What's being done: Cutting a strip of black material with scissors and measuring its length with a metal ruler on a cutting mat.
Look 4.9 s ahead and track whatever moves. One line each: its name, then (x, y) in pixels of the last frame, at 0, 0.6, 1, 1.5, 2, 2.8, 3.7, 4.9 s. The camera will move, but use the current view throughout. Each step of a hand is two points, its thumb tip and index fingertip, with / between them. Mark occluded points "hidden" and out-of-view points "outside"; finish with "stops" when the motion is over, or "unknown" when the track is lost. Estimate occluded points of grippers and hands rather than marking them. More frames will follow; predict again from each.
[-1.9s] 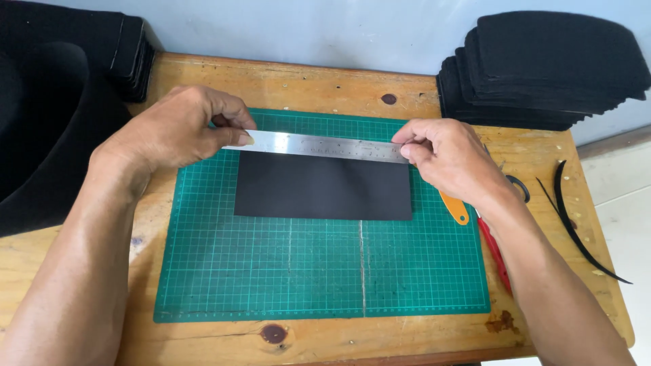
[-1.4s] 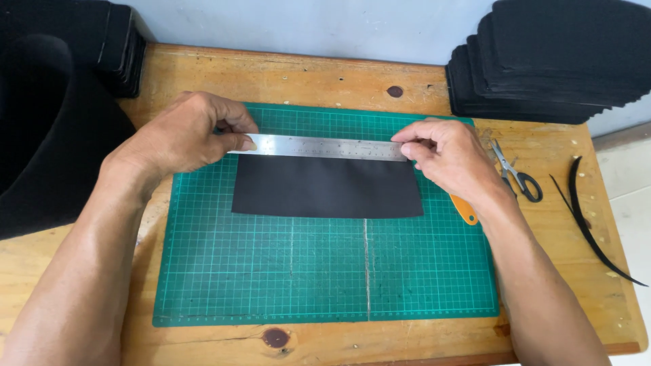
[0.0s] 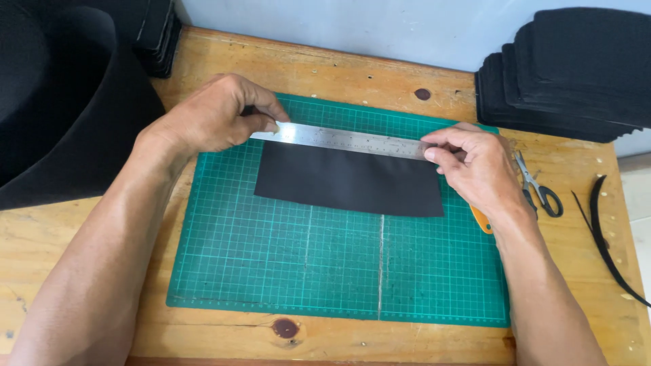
right hand: (430, 152)/(422, 142) (435, 154)/(424, 140) (433, 159)/(424, 140) (431, 159)/(426, 142) (432, 182)/(429, 132) (431, 181)/(426, 144) (435, 182)/(429, 142) (435, 182)/(433, 127)

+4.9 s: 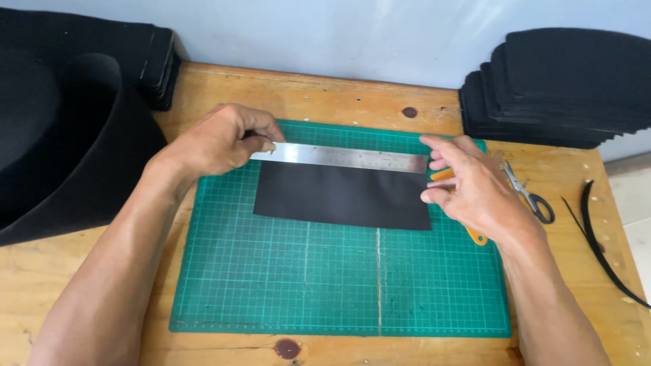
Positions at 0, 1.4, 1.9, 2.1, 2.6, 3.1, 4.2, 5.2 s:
metal ruler: (339, 158) (342, 204) (336, 205) (341, 189) (346, 167) (351, 166) (351, 166) (358, 161)
left hand: (271, 145)/(282, 149) (271, 198)/(282, 198) (267, 200)/(277, 200) (258, 176)/(269, 185) (263, 153)/(281, 158) (260, 155)/(279, 158) (283, 153)/(281, 159) (284, 147)/(288, 152)
right hand: (427, 195)/(421, 143) (427, 210)/(419, 204) (427, 207)/(421, 206) (432, 194)/(428, 193) (426, 172)/(424, 173) (385, 214)/(379, 214) (421, 177)/(418, 176) (432, 184)/(433, 154)

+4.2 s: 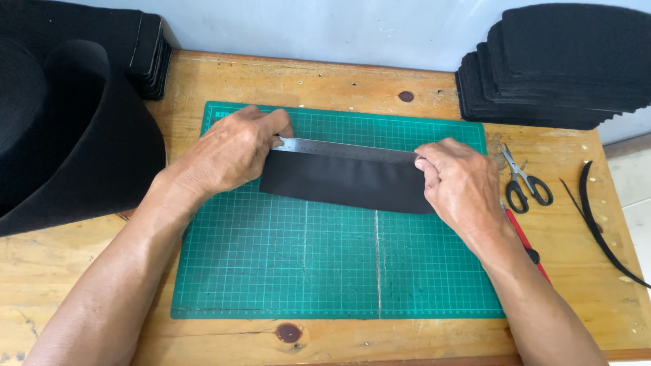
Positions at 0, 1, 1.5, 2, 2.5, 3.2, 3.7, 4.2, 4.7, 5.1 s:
metal ruler: (348, 151) (355, 147) (357, 146) (356, 146) (346, 145) (346, 141) (346, 141) (345, 139) (343, 136) (344, 126)
left hand: (279, 140)/(278, 146) (279, 134)/(284, 139) (280, 135)/(284, 140) (278, 134)/(284, 139) (259, 126)/(279, 124) (265, 126)/(280, 121) (269, 124)/(284, 118) (272, 122)/(284, 118) (267, 125)/(279, 123) (264, 122)/(279, 117)
right hand: (418, 161)/(416, 161) (430, 168)/(431, 138) (435, 168)/(438, 146) (435, 161)/(426, 150) (429, 156)/(428, 154) (429, 155)/(428, 145) (413, 171)/(420, 137) (412, 177)/(387, 162) (367, 197)/(361, 189) (377, 195)/(367, 186)

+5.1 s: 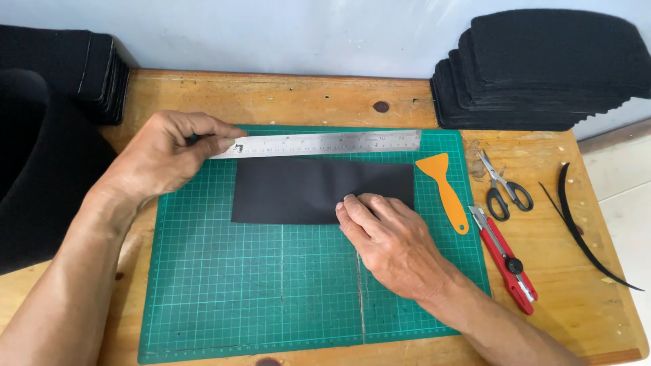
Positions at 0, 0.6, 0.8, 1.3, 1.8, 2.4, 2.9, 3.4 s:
metal ruler: (316, 143) (318, 157) stops
left hand: (230, 144)/(247, 138) (235, 149)/(254, 146) stops
right hand: (353, 215)/(342, 206) (335, 231)/(358, 205) (338, 225)/(358, 206) (338, 226)/(357, 199) (339, 227)/(356, 201) (341, 228)/(355, 203) (358, 228)/(364, 203) (361, 229)/(367, 204)

